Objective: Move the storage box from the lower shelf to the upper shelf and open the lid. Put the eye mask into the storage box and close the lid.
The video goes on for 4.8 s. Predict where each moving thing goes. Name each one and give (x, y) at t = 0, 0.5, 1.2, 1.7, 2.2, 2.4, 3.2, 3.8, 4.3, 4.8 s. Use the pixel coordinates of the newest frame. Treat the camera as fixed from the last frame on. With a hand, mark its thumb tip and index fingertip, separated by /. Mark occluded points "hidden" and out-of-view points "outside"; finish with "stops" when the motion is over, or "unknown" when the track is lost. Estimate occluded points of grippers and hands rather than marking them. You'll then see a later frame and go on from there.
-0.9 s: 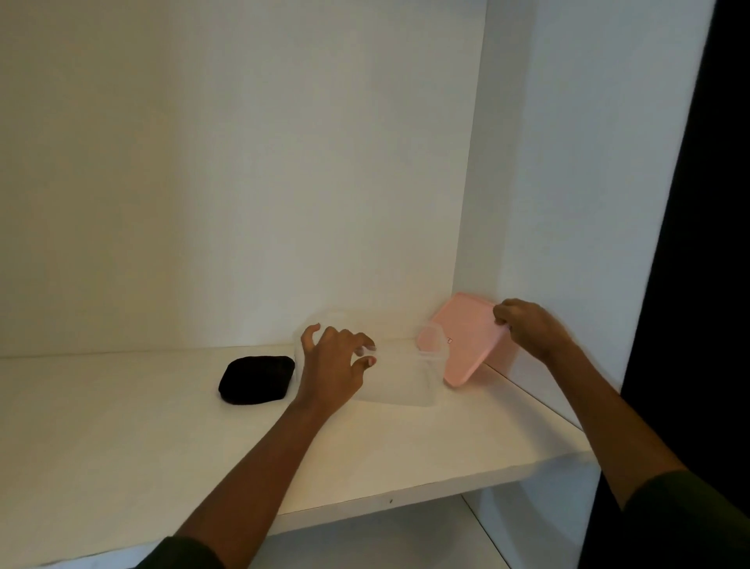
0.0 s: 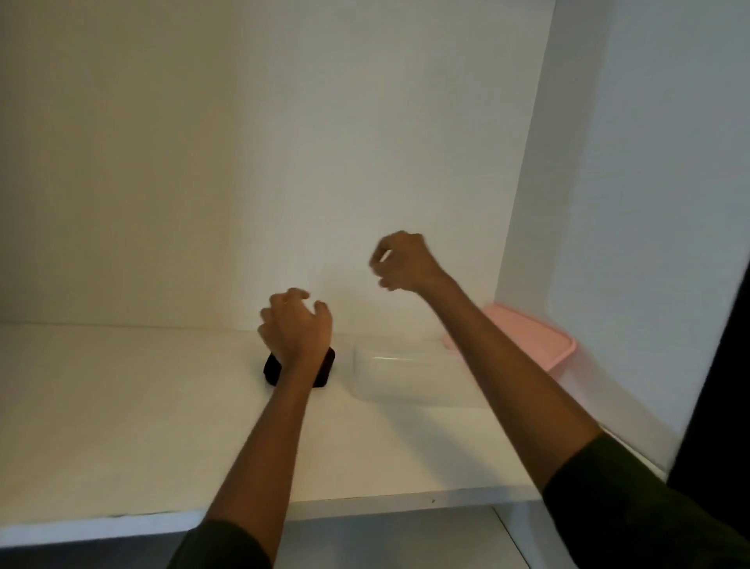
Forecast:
black eye mask: (299, 367) (295, 372) (303, 312) (411, 323) (423, 374) stops
pink plastic lid: (516, 340) (516, 340) (516, 340) (516, 340) (516, 340) (516, 340) (504, 348) (537, 269) (419, 304) (427, 329)
left hand: (313, 303)/(305, 295) (280, 356)/(269, 354) (281, 300)/(280, 295) (396, 314)/(386, 316) (408, 365)/(399, 344) (406, 375)/(398, 358) (441, 342)/(425, 336) (400, 291)/(397, 290) (352, 286)/(344, 293) (359, 311)/(351, 316)
right hand: (380, 267)/(376, 271) (301, 336)/(304, 331) (318, 290)/(335, 262) (427, 324)/(432, 323) (441, 371)/(434, 365) (442, 379)/(433, 372) (561, 334)/(564, 342) (586, 276)/(592, 275) (498, 285)/(493, 289) (498, 322)/(498, 321)

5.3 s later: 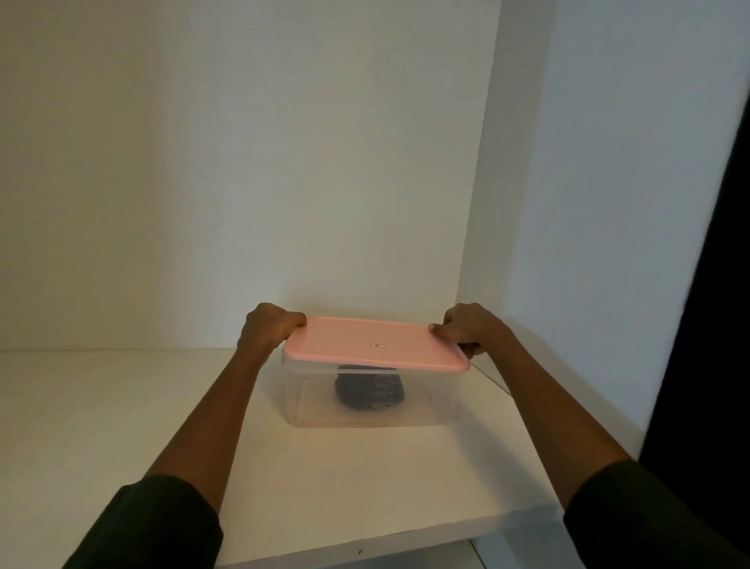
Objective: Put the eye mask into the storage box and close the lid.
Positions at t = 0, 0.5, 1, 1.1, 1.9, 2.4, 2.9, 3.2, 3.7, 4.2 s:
clear plastic storage box: (373, 386) (373, 386) (373, 386) (373, 386) (373, 386) (373, 386) (372, 394) (371, 398) stops
left hand: (302, 320)/(293, 333) (298, 319)/(293, 329) (299, 315)/(287, 329) (295, 323)/(288, 329) (305, 318)/(291, 328) (307, 319)/(293, 331) (298, 309)/(290, 330) (300, 318)/(281, 357) (307, 348)/(288, 367) (303, 342)/(283, 352)
right hand: (431, 325)/(449, 341) (434, 321)/(428, 321) (419, 319)/(420, 319) (415, 318)/(420, 320) (414, 322)/(428, 328) (415, 321)/(433, 334) (439, 307)/(449, 344) (448, 321)/(462, 367) (458, 343)/(460, 371) (458, 340)/(459, 373)

